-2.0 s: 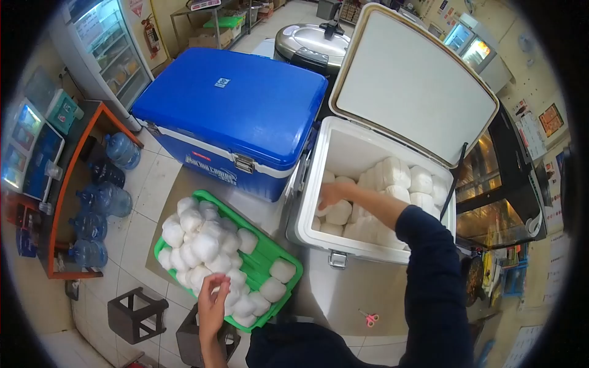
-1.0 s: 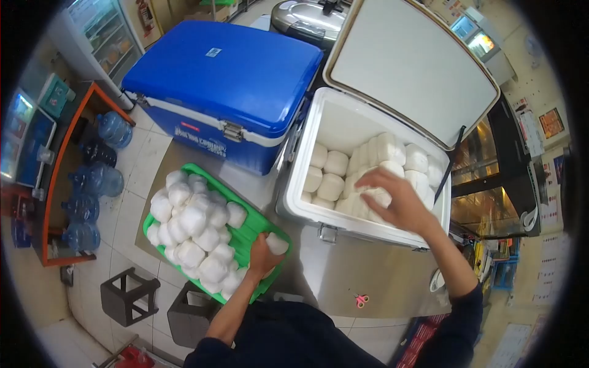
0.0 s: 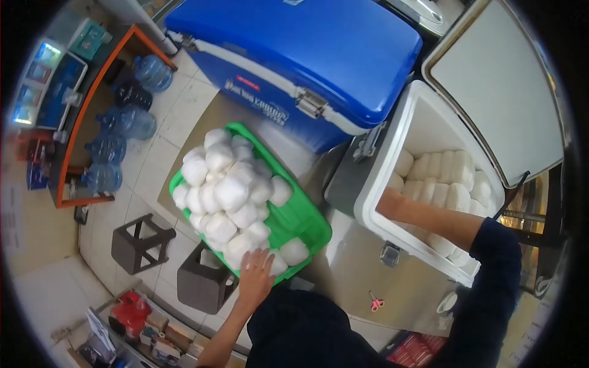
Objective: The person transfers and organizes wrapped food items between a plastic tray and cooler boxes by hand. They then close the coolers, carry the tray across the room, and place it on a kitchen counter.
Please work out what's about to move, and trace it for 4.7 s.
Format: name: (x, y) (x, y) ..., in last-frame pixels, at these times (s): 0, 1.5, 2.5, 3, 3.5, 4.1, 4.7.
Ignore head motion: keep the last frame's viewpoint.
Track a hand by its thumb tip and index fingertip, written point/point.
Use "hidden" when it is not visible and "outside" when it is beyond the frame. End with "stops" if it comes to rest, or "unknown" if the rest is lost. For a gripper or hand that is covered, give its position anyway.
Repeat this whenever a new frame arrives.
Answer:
white wrapped rice ball: (294, 251) (379, 208) hidden hidden hidden hidden hidden
white wrapped rice ball: hidden (258, 235) (381, 292) (402, 157) (415, 178) hidden hidden
white wrapped rice ball: hidden hidden hidden (255, 267) (257, 265) (430, 227) (399, 152)
left hand: (273, 274)/(273, 255) (261, 266)/(261, 246) (362, 308)/(378, 293) (245, 278)/(238, 259) (261, 272)/(265, 256) (385, 287)/(426, 299) (239, 280)/(234, 266)
right hand: (370, 197)/(361, 189) (354, 207)/(348, 186) (377, 323)/(381, 271) (405, 158)/(399, 140) (444, 172)/(443, 157) (429, 247)/(442, 194) (396, 160)/(400, 133)

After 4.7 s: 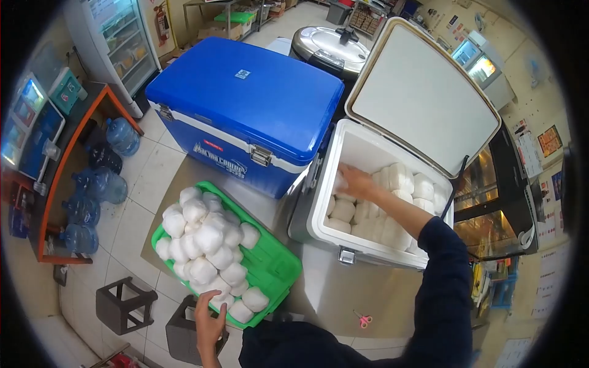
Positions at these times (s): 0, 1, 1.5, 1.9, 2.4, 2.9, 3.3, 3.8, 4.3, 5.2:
white wrapped rice ball: (255, 299) (258, 300) (364, 226) (349, 190) hidden hidden hidden hidden hidden hidden
white wrapped rice ball: (209, 237) (209, 237) (209, 237) (209, 237) (209, 237) (209, 234) (325, 264) (332, 203) (337, 198) hidden
white wrapped rice ball: hidden hidden hidden hidden hidden hidden (201, 270) (201, 270) (204, 274) (338, 225)
left hand: (226, 306)/(220, 293) (262, 310)/(262, 288) (333, 248)/(350, 226) (235, 304)/(229, 287) (231, 293)/(213, 284) (218, 246)/(196, 223) (315, 274)/(337, 239) (223, 283)/(212, 261) (219, 278)/(195, 264) (226, 256)/(213, 233)
right hand: (340, 188)/(339, 165) (371, 203)/(366, 192) (366, 240)/(358, 207) (344, 211)/(338, 197) (360, 206)/(356, 189) (261, 305)/(256, 287) (321, 281)/(314, 250) (327, 201)/(328, 185) (354, 182)/(352, 172) (336, 221)/(333, 215)

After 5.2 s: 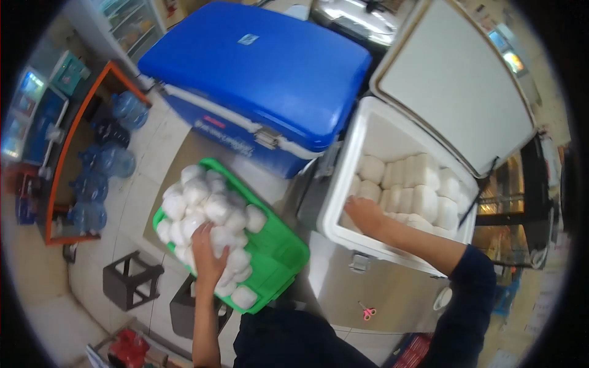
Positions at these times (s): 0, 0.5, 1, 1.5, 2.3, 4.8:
white wrapped rice ball: (218, 208) (222, 208) (372, 201) (345, 212) hidden hidden
white wrapped rice ball: (223, 239) (223, 239) (223, 239) (223, 239) (270, 255) hidden
left hand: (227, 247)/(213, 222) (234, 222)/(224, 197) (353, 242)/(396, 239) (234, 255)/(226, 231) (277, 271)/(274, 227) outside
right hand: (352, 212)/(348, 205) (376, 199)/(366, 188) (390, 226)/(360, 185) (330, 215)/(330, 199) (376, 256)/(372, 205) outside

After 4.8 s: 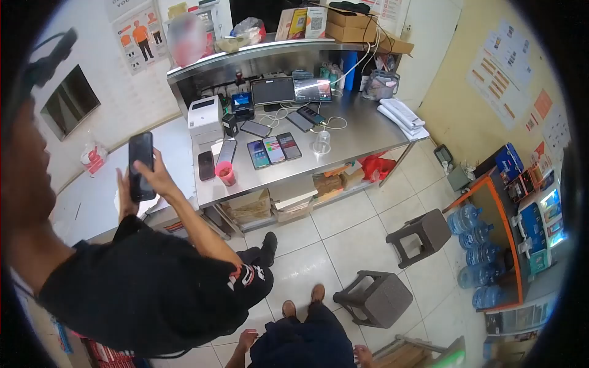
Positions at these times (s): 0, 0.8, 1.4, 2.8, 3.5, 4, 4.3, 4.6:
left hand: (258, 336)/(258, 332) (282, 302)/(278, 297) (268, 347)/(273, 347) outside unknown
right hand: (356, 343)/(353, 343) (346, 251)/(341, 251) (297, 270)/(289, 276) outside unknown

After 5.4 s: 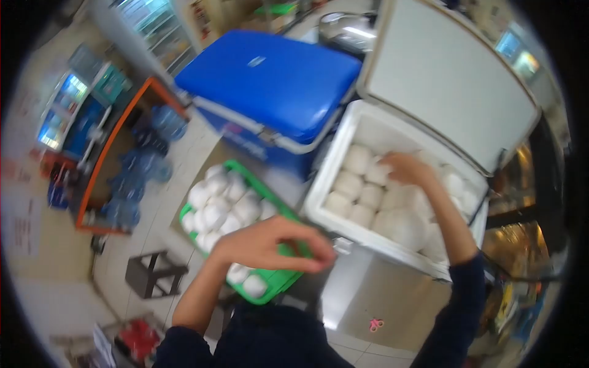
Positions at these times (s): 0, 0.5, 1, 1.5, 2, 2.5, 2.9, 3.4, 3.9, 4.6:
white wrapped rice ball: (237, 272) (231, 259) (351, 231) (366, 191) stops
white wrapped rice ball: (255, 286) (255, 286) (257, 286) (260, 286) (258, 285) (344, 246) (351, 183) (348, 185) (348, 178) (348, 178)
white wrapped rice ball: hidden (249, 256) (249, 256) (249, 256) (249, 256) (249, 256) (249, 256) (250, 255) (255, 263) (361, 214)
left hand: (311, 259)/(325, 239) (242, 266)/(231, 250) (279, 275)/(275, 246) (257, 295)/(263, 280) (254, 299)/(265, 292) (324, 279)/(334, 275) (252, 265)/(252, 249) (255, 276)/(255, 259) (261, 274)/(257, 251) (249, 250)/(249, 223)
right hand: (389, 174)/(380, 163) (296, 294)/(288, 285) (342, 249)/(356, 203) (374, 187)/(366, 177) (317, 285)/(315, 265) (333, 256)/(338, 214) (348, 185)/(343, 166) (352, 196)/(350, 172) (358, 184)/(364, 160) (364, 225)/(366, 201)

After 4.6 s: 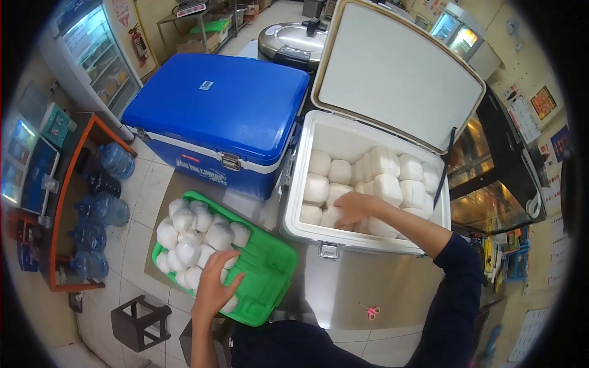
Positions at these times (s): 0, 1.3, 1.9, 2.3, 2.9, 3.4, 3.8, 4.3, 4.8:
white wrapped rice ball: (227, 303) (333, 188) (338, 217) (334, 215) (332, 214) (330, 211) (330, 211) hidden hidden
white wrapped rice ball: hidden (226, 257) (226, 257) (226, 257) (224, 257) (263, 243) (342, 163) (337, 168) (329, 169)
white wrapped rice ball: (239, 235) (239, 235) (239, 235) (239, 235) (239, 235) (239, 235) (239, 235) (239, 235) (254, 242)
left hand: (241, 279)/(235, 253) (309, 241)/(304, 191) (237, 282)/(231, 266) (222, 284)/(216, 267) (232, 258)/(220, 237) (267, 251)/(262, 218) (295, 203)/(294, 155) (232, 255)/(217, 233) (263, 248)/(246, 231)
right hand: (340, 227)/(335, 204) (330, 208)/(332, 179) (342, 225)/(329, 210) (341, 223)/(326, 204) (323, 215)/(323, 199) (351, 228)/(349, 188) (342, 168)/(337, 142) (349, 177)/(333, 171) (348, 194)/(338, 170)

